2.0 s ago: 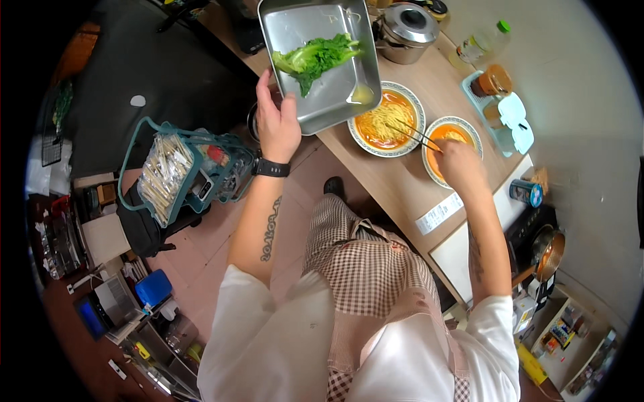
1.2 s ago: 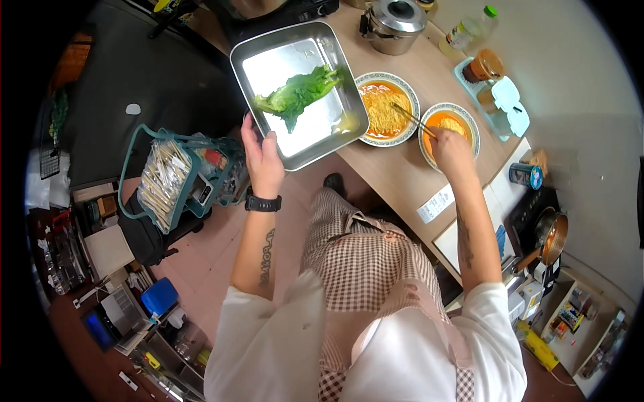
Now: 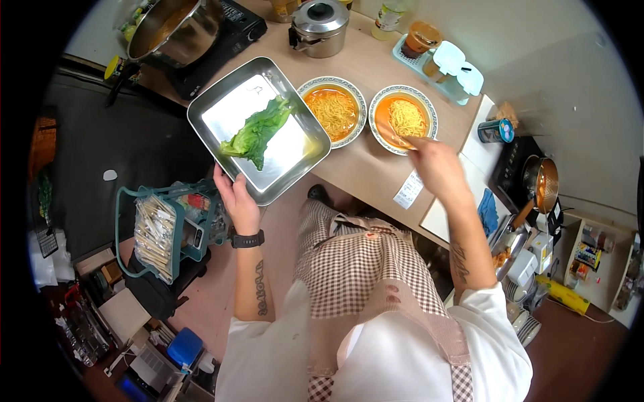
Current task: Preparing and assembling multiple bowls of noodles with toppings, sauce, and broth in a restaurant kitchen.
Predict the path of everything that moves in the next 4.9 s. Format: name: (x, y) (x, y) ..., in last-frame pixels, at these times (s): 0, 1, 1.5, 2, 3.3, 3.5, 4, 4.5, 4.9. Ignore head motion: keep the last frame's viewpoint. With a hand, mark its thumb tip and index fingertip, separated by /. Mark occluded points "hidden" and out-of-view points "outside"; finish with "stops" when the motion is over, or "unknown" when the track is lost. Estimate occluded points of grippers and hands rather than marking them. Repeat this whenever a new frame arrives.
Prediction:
rectangular steel tray: (259, 130) (265, 131) (269, 132) (261, 133) (293, 129) (291, 128) (298, 131) (303, 133) (319, 130)
long metal tongs: (397, 136) (397, 128) (401, 127) (381, 116) (431, 135) (432, 134) (408, 134) (431, 152) (433, 145)
right hand: (414, 152)/(415, 149) (431, 149)/(428, 147) (440, 142)/(437, 142) (414, 131)/(411, 129) (456, 154)/(452, 153) (453, 153)/(450, 153) (435, 156)/(433, 153) (457, 171)/(452, 169) (455, 165)/(455, 162)

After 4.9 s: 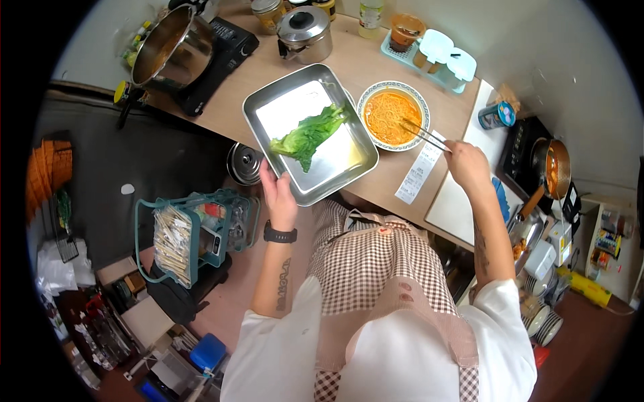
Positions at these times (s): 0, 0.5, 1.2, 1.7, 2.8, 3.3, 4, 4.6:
rectangular steel tray: (310, 134) (350, 143) (329, 147) (331, 148) (335, 150) (322, 151) (319, 150) (290, 160)
long metal tongs: (426, 136) (385, 138) (436, 114) (395, 151) (407, 116) (439, 118) (397, 126) (360, 110)
green lettuce leaf: hidden (359, 137) (399, 106) stops
green lettuce leaf: hidden hidden hidden (332, 151) (358, 106) (396, 103) (390, 103) (390, 103)
green lettuce leaf: hidden hidden hidden hidden (337, 144) (324, 145) (321, 145) (298, 109)
left hand: (283, 173)/(269, 155) (313, 175)/(301, 149) (300, 181)/(287, 158) (300, 181)/(288, 161) (304, 182)/(294, 162) (291, 184)/(281, 164) (288, 185)/(276, 165) (264, 196)/(254, 178)
right hand: (451, 154)/(451, 151) (428, 146)/(420, 136) (470, 127)/(465, 121) (436, 157)/(427, 145) (461, 131)/(449, 124) (467, 131)/(466, 131) (437, 139)/(434, 129) (416, 118)/(405, 113)

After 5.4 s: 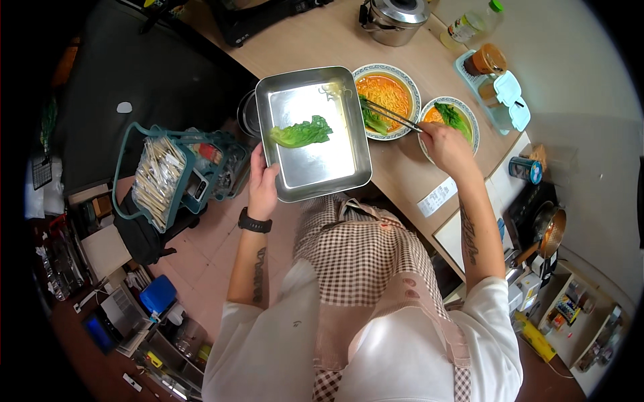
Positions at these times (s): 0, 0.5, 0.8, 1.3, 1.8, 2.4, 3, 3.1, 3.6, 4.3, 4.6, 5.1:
rectangular steel tray: (313, 134) (335, 135) (315, 137) (288, 118) (292, 81) (307, 61) stops
long metal tongs: (392, 116) (366, 146) (388, 134) (410, 140) (412, 138) (429, 185) (429, 198) (428, 199) (393, 163) (415, 164) (439, 192) (437, 202)
patterned bowl of noodle soup: (383, 102) (383, 102) (383, 102) (383, 102) (383, 102) (381, 99) (383, 105) (381, 105) (380, 105) (379, 107) (382, 113) (380, 115)
green lettuce leaf: (372, 116) (367, 110) (363, 106) stops
green lettuce leaf: (301, 133) (319, 131) (342, 109) (375, 113) (371, 108) stops
left hand: (274, 165)/(268, 141) (290, 162)/(283, 136) (275, 165)/(269, 142) (253, 149)/(246, 130) (256, 95)/(256, 84) (360, 133)/(356, 111) (349, 132)/(343, 106) (353, 139)/(347, 112) (360, 146)/(351, 114) (362, 140)/(355, 116) (352, 141)/(345, 113) (349, 139)/(346, 118)
right hand: (429, 137)/(427, 129) (406, 157)/(399, 144) (428, 156)/(422, 146) (438, 160)/(435, 149) (439, 171)/(440, 160) (442, 227)/(447, 216) (441, 238)/(446, 228) (440, 239)/(445, 229) (415, 199)/(418, 188) (430, 205)/(436, 193) (447, 234)/(452, 224) (445, 242)/(450, 233)

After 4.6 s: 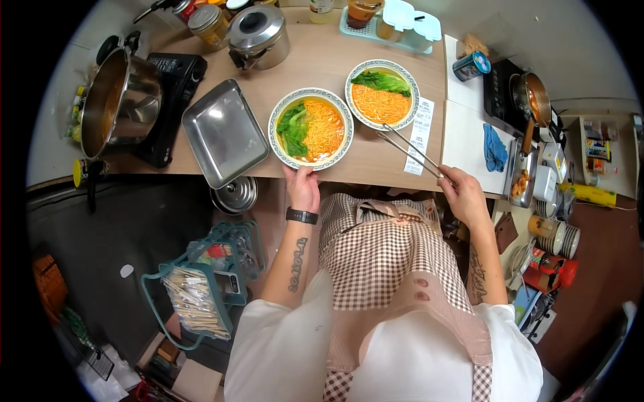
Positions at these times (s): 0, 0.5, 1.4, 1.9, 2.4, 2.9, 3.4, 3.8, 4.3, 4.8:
long metal tongs: (411, 151) (416, 159) (424, 159) (552, 118) (542, 101) (547, 100) (550, 120) (552, 112) (538, 109) (551, 116)
patterned bowl of noodle soup: (311, 129) (309, 131) (313, 175) (438, 135) (501, 104) (503, 96) stops
round yellow fish ball: hidden hidden hidden hidden (530, 87) (534, 80) (513, 90) stops
sauce-coated meat piece: hidden hidden hidden hidden (564, 102) (564, 102) (564, 102) (564, 102) (543, 101) (545, 102)
left hand: (310, 165)/(288, 147) (307, 165)/(292, 150) (296, 214)/(292, 192) (409, 175)/(397, 149) (484, 123)/(468, 103) (485, 111)/(472, 94) stops
right hand: (444, 180)/(443, 168) (449, 187)/(448, 176) (456, 184)/(455, 171) (563, 139)/(563, 133) (555, 116)/(553, 118) (561, 117)/(559, 114) (562, 131)/(560, 129) (570, 130)/(568, 128) (556, 126)/(553, 124) (566, 133)/(563, 128)

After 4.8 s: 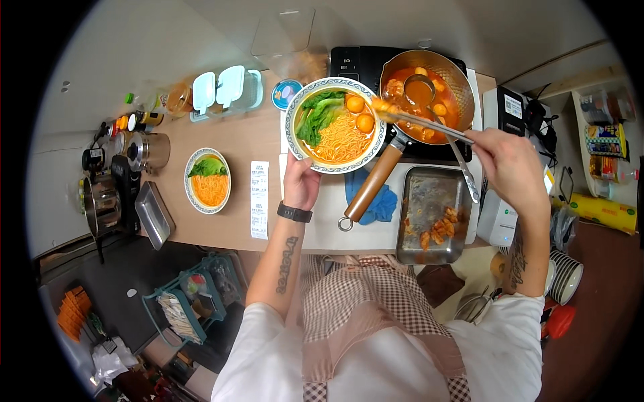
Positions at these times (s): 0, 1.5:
sauce-coated meat piece: (385, 109) (349, 145)
right hand: (480, 146)/(472, 137) (453, 148)/(447, 137)

